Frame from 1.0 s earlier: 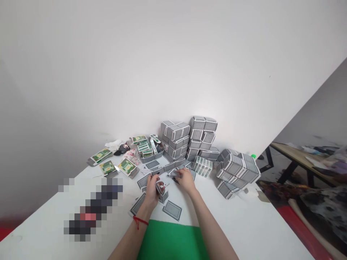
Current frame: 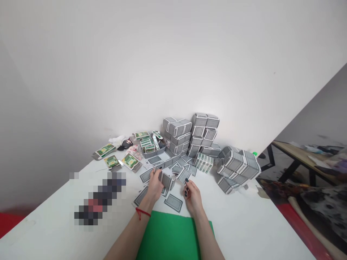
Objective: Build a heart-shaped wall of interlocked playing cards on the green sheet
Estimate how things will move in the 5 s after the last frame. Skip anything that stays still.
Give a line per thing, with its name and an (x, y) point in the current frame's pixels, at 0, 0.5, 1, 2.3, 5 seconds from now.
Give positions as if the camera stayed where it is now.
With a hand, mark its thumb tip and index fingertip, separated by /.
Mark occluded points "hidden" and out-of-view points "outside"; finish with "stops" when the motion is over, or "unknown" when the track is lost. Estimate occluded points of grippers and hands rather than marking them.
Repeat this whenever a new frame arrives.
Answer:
gray-backed playing card: (184, 177) (183, 177) (177, 182) (175, 185) (175, 189)
right hand: (186, 181)/(187, 183) (187, 182)/(187, 184) (181, 185)/(180, 182) (180, 185)/(179, 185) (174, 191)/(174, 188)

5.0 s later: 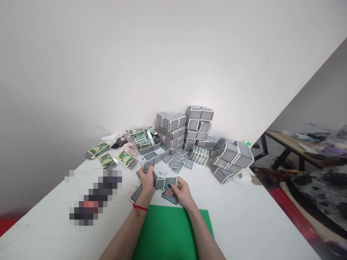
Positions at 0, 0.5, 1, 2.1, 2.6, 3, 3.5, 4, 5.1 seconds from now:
chain of interlocked playing cards: hidden (154, 172) (155, 173) (158, 173) (157, 168) (156, 173) (161, 188) (163, 197) (155, 184)
right hand: (170, 184)/(170, 182) (169, 185)/(166, 179) (164, 187)/(163, 184) (165, 187)/(172, 171) (184, 176)/(194, 166) (181, 178)/(181, 177) (177, 180)/(175, 176) (171, 189)/(176, 171) (179, 183)/(181, 168)

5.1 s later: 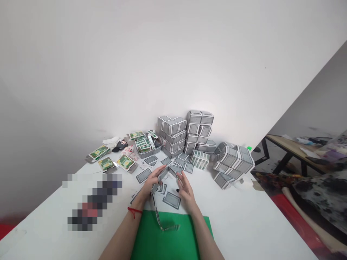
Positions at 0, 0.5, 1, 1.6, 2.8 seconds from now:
chain of interlocked playing cards: (156, 189) (159, 184) (163, 194) (163, 195) (160, 198)
left hand: (158, 183)/(166, 166) (152, 176)/(144, 160) (159, 179)/(164, 174) (155, 175)/(160, 175) (158, 174)/(161, 175)
right hand: (180, 188)/(182, 173) (182, 182)/(184, 173) (185, 180)/(180, 176) (190, 183)/(184, 181) unknown

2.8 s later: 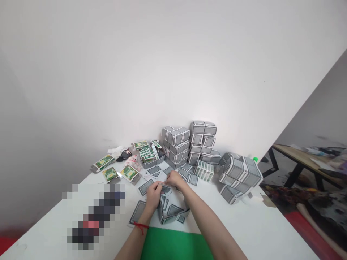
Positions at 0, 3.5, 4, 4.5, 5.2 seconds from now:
chain of interlocked playing cards: (164, 213) (161, 228) (164, 225) (168, 225) (168, 227)

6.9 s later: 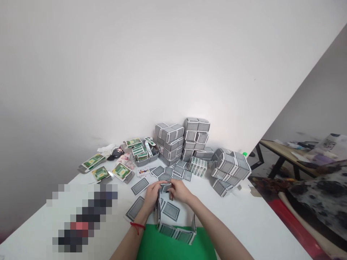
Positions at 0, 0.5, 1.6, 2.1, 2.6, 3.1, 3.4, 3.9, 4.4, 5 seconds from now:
chain of interlocked playing cards: (163, 225) (162, 226) (166, 213) (165, 214) stops
gray-backed playing card: (187, 176) (187, 176) (172, 192) (172, 190) (171, 192) (171, 191) (170, 192) (171, 192) (169, 189) (168, 190)
right hand: (172, 190)/(169, 189) (190, 182)/(188, 174) (176, 195)/(176, 196) (179, 195)/(174, 192) (176, 193)/(174, 193) (177, 193)/(176, 198) (177, 195)/(175, 200) (179, 194)/(176, 199) (177, 192)/(175, 196) (172, 192)/(171, 196)

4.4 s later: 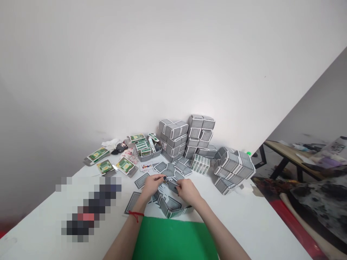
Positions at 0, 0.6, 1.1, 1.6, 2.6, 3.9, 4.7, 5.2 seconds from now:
gray-backed playing card: (172, 184) (170, 185) (169, 188) (168, 190) hidden (168, 183) stops
gray-backed face card: hidden hidden hidden (169, 174) (182, 181) (181, 190) (178, 190) (178, 192)
left hand: (164, 179)/(166, 177) (166, 179)/(168, 181) (167, 181)/(169, 180) (169, 184)/(170, 185) unknown
right hand: (179, 188)/(177, 191) (175, 187)/(173, 191) (175, 196)/(169, 192) (170, 176)/(167, 174) (188, 182)/(186, 179) (186, 194)/(184, 191) (181, 195)/(181, 202) (184, 196)/(184, 201)

